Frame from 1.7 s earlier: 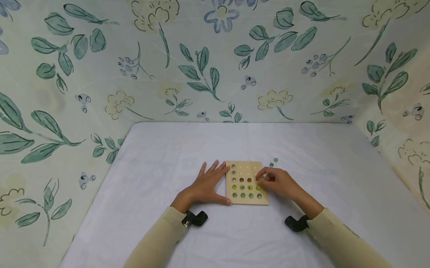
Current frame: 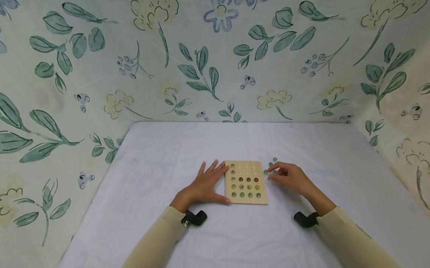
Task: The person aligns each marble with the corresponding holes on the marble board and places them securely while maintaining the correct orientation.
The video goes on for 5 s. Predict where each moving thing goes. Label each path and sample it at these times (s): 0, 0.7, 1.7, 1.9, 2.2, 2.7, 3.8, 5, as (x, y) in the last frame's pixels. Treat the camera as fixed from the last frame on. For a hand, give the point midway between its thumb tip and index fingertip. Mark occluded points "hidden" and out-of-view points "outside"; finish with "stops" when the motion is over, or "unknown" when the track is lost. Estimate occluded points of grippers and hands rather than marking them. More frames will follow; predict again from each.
dark green glass marble: (275, 172) (275, 172) (275, 171) (275, 171) (275, 172) (275, 171) (270, 165) (250, 163)
right hand: (273, 175) (277, 173) (279, 172) (279, 173) (279, 173) (280, 173) (274, 166) (253, 164)

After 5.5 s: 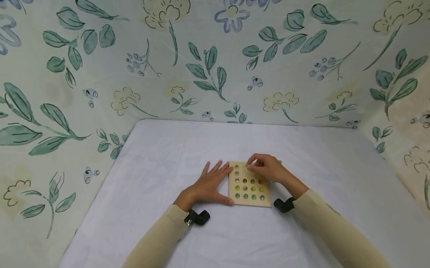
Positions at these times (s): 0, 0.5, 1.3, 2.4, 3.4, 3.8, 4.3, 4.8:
dark green glass marble: (248, 166) (246, 168) (245, 173) stops
right hand: (251, 168) (249, 170) (249, 174) (251, 174) (262, 166) (269, 168) (274, 172) (275, 175)

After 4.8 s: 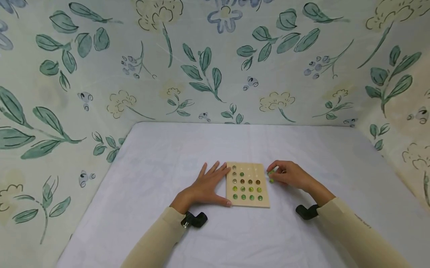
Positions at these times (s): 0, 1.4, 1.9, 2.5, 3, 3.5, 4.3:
light green glass marble: (269, 173) (270, 172) (269, 172) (266, 169) (258, 168) (252, 170) (249, 173)
right hand: (272, 174) (272, 174) (271, 174) (269, 170) (261, 170) (255, 171) (253, 173)

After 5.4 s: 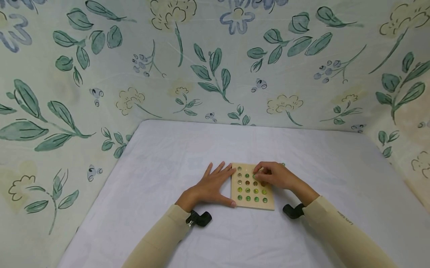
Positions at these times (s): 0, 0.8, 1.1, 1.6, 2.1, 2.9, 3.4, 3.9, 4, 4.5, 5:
right hand: (258, 176) (265, 169) (271, 167) (279, 166) (282, 167) (285, 167) stops

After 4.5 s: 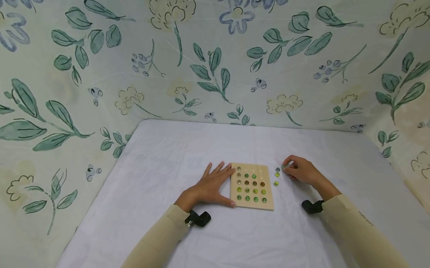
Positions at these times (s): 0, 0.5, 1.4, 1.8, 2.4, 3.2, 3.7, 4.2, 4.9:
teal glass marble: (284, 167) (284, 168) (278, 169) (275, 169) (269, 172) (263, 174) stops
right hand: (288, 168) (287, 168) (282, 169) (277, 171) (272, 174) (267, 176) (265, 177) (265, 177) (267, 174)

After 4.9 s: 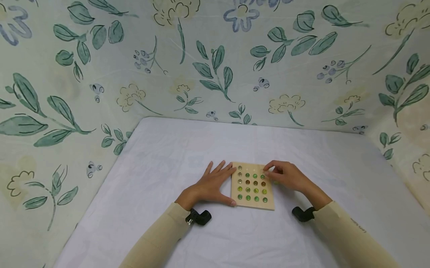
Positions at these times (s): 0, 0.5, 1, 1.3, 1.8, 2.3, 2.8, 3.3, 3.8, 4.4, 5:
yellow-green glass marble: hidden hidden hidden hidden (278, 174) (278, 174) (279, 176) (279, 175) (279, 174) (277, 170) (269, 166)
right hand: (269, 174) (275, 171) (277, 172) (279, 174) (281, 175) (282, 175) (283, 177) (283, 177) (283, 175) (280, 172) (273, 167)

